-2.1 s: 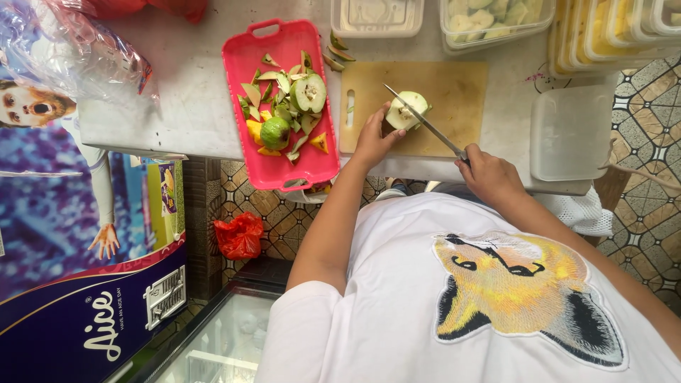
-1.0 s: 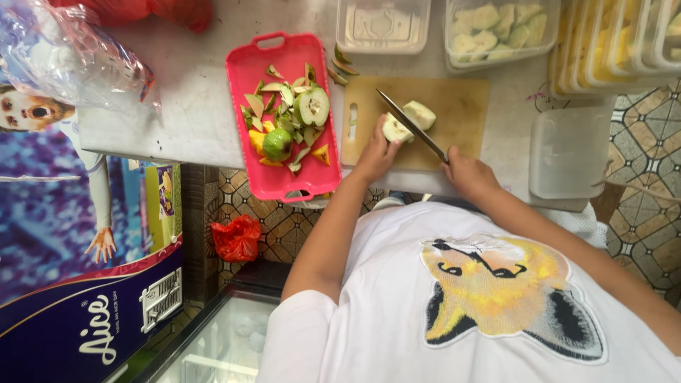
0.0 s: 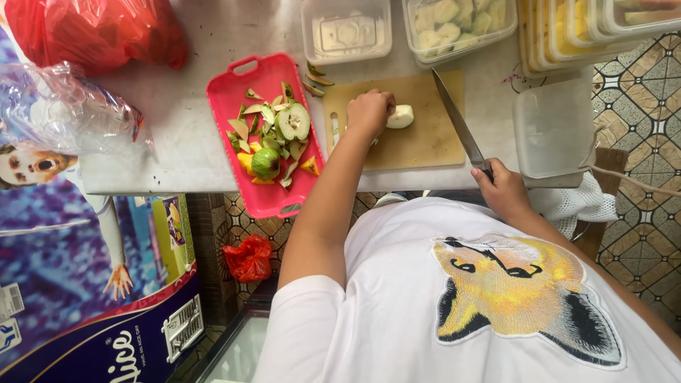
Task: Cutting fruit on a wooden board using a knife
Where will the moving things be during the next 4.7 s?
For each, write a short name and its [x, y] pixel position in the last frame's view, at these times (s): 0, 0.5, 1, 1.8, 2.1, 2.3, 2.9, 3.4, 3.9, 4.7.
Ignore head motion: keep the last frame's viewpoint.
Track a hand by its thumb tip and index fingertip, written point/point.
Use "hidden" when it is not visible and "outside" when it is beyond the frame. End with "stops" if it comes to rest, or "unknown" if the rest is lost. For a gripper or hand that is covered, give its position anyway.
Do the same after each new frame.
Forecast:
black-handled kitchen knife: [466, 136] [458, 139] [448, 135] [447, 134] [462, 139] [466, 142] [444, 150] [444, 150] [437, 144] [427, 150]
left hand: [392, 111]/[391, 108] [250, 128]/[225, 103] [391, 129]/[384, 123] [360, 118]/[358, 108] [382, 112]/[391, 107] [384, 109]/[389, 107] [393, 139]/[381, 113] [393, 132]/[390, 113] [391, 135]/[389, 117] [401, 138]/[387, 134]
right hand: [478, 170]/[482, 172] [473, 173]/[478, 172] [466, 171]/[472, 167] [466, 169]/[472, 164] [475, 171]/[481, 168] [479, 175]/[484, 172] [465, 176]/[470, 168] [468, 174]/[477, 170] [460, 167]/[473, 168] [448, 177]/[459, 177]

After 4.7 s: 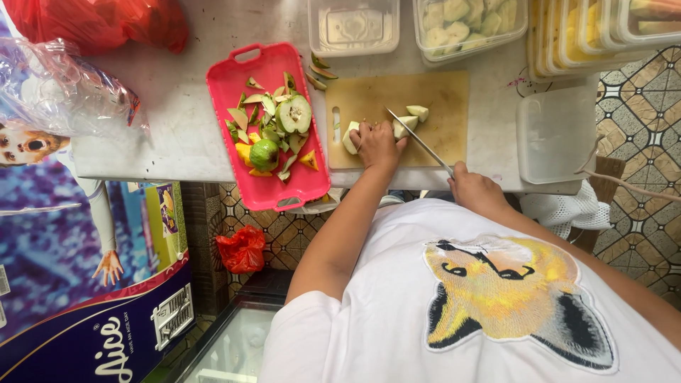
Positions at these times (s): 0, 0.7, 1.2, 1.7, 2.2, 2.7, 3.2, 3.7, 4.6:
black-handled kitchen knife: [430, 152] [473, 145] [479, 144] [493, 146] [490, 142] [491, 144] [461, 148] [440, 156] [437, 163]
peeled guava piece: [352, 137] [352, 137] [352, 137] [352, 137] [352, 137] [352, 137] [359, 143] [390, 143] [390, 144]
peeled guava wedge: [403, 127] hidden hidden [400, 136] [399, 144] [446, 47] [456, 32] stops
small guava chunk: [418, 112] [422, 113] [423, 117] [462, 23] [444, 31] hidden hidden hidden hidden
left hand: [404, 138]/[390, 134] [423, 130]/[417, 99] [415, 125]/[418, 110] [460, 33]/[459, 16] [389, 154]/[403, 130] [442, 65]/[436, 42] [360, 164]/[352, 116] [402, 155]/[377, 128] [395, 157]/[378, 128]
right hand: [450, 180]/[461, 181] [482, 179]/[489, 182] [487, 179]/[493, 184] [494, 185]/[504, 191] [491, 180]/[497, 182] [492, 177]/[496, 183] [475, 179]/[481, 183] [462, 185]/[471, 181] [462, 191]/[472, 188]

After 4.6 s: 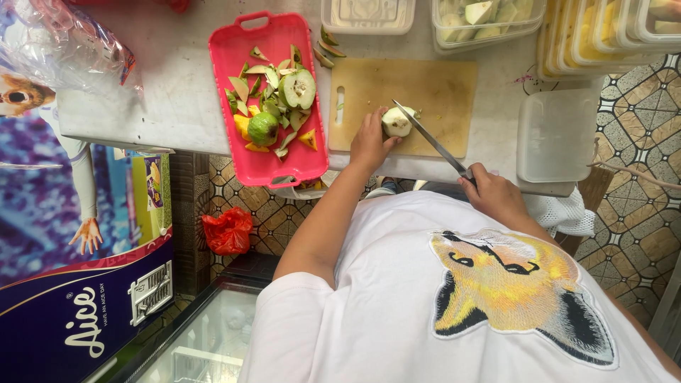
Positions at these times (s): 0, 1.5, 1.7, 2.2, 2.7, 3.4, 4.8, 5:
black-handled kitchen knife: [441, 150] [464, 143] [453, 138] [446, 154] [439, 151] [416, 150] [352, 144] [341, 142]
peeled guava piece: [398, 121] [410, 94] [387, 86] [360, 89] [357, 91] [321, 122] [293, 168] [272, 171]
left hand: [398, 141]/[384, 110] [391, 94]/[398, 69] [366, 66]/[406, 58] [340, 64]/[382, 67] [342, 71]/[382, 77] [310, 104]/[344, 103] [284, 155]/[314, 148] [259, 154]/[291, 142]
right hand: [463, 179]/[472, 178] [488, 172]/[480, 172] [478, 174]/[486, 172] [485, 184]/[492, 178] [473, 179]/[483, 173] [452, 169]/[465, 170] [373, 158]/[385, 144] [368, 147]/[376, 152]

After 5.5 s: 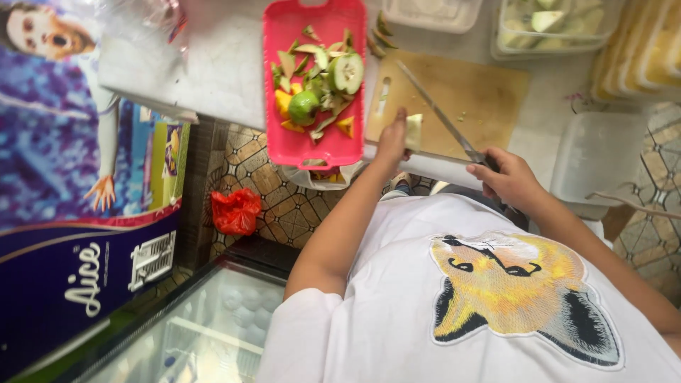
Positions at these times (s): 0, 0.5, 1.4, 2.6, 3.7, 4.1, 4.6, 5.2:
black-handled kitchen knife: [452, 132] [493, 142] [465, 134] [453, 137] [488, 118] stops
peeled guava piece: [413, 131] [450, 114] [443, 118] [426, 123] [413, 124] [468, 50] [540, 22] [540, 22]
pair of guava chunks: hidden hidden hidden [449, 108] [451, 105] [558, 37] [577, 24] hidden
left hand: [403, 109]/[416, 128] [460, 141]/[444, 95] [447, 139]/[431, 106] [420, 139]/[414, 121] [423, 140]/[411, 112] [482, 71]/[471, 38] [524, 4]/outside [348, 91]/[328, 64]
right hand: [470, 169]/[476, 170] [504, 178]/[513, 179] [483, 161]/[494, 162] [474, 163]/[484, 164] [447, 115]/[459, 102] [563, 51]/[571, 31] [589, 18]/outside [466, 66]/[463, 36]

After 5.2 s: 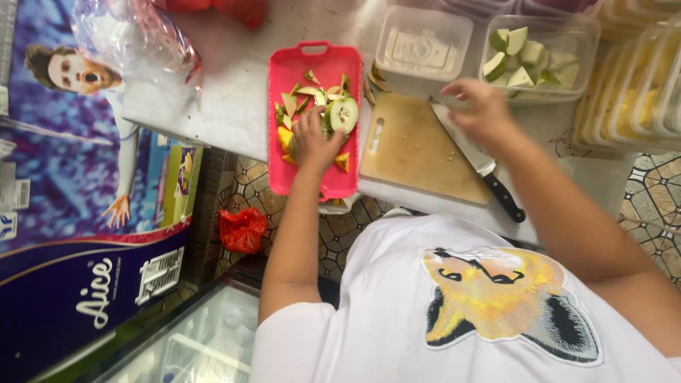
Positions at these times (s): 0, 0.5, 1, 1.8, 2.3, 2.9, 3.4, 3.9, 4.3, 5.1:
black-handled kitchen knife: [477, 159] [477, 159] [477, 159] [477, 159] [472, 157] [460, 165] [451, 171] [438, 153] [438, 159] [483, 176]
guava half with green rim: [342, 115] [342, 115] [342, 115] [339, 117] [345, 107] [429, 149] [433, 141] [436, 142] [436, 136] [449, 148]
guava wedge with seeds: hidden hidden hidden hidden hidden hidden hidden hidden [352, 156] [341, 147]
left hand: [343, 134]/[326, 110] [347, 131]/[333, 109] [330, 161]/[316, 143] [349, 143]/[324, 113] [354, 131]/[335, 90] [435, 167]/[417, 134] [433, 164]/[411, 134] [436, 164]/[410, 135] [366, 167]/[336, 146] [441, 159]/[446, 122]
right hand: [450, 116]/[446, 91] [548, 66]/[538, 67] [513, 41]/[517, 42] [479, 79]/[508, 45] [484, 183]/[499, 161] [477, 199]/[483, 194] [469, 207]/[481, 208] [452, 185]/[464, 181] [452, 186]/[466, 185] [492, 214]/[499, 219]

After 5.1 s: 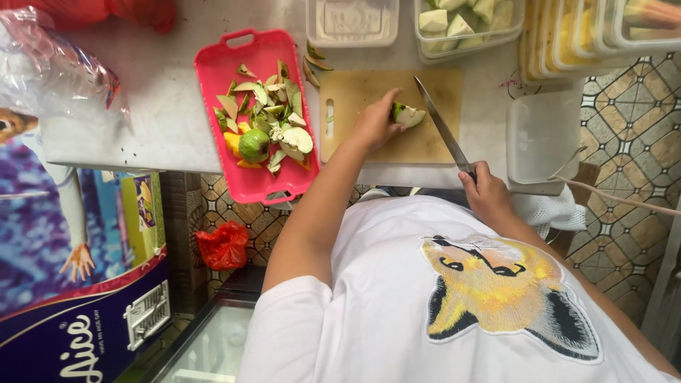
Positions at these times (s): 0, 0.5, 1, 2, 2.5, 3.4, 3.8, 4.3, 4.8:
black-handled kitchen knife: [447, 136] [443, 139] [443, 134] [418, 138] [439, 161] [429, 160] [419, 155] [353, 154] [334, 154]
guava half with green rim: [408, 116] [409, 119] [391, 121] [382, 131] [377, 130] [371, 124] [348, 122] [276, 143] [267, 148]
left hand: [403, 129]/[399, 90] [407, 132]/[397, 113] [403, 148]/[378, 106] [390, 158]/[375, 121] [389, 156]/[372, 116] [378, 148]/[369, 111] [367, 152]/[344, 106] [257, 130]/[277, 119] [251, 139]/[270, 128]
right hand: [464, 173]/[472, 175] [458, 171]/[471, 173] [461, 166]/[473, 168] [438, 162]/[449, 161] [470, 178]/[474, 178] [452, 173]/[458, 171] [449, 168]/[451, 165] [388, 162]/[395, 158] [366, 160]/[374, 152]

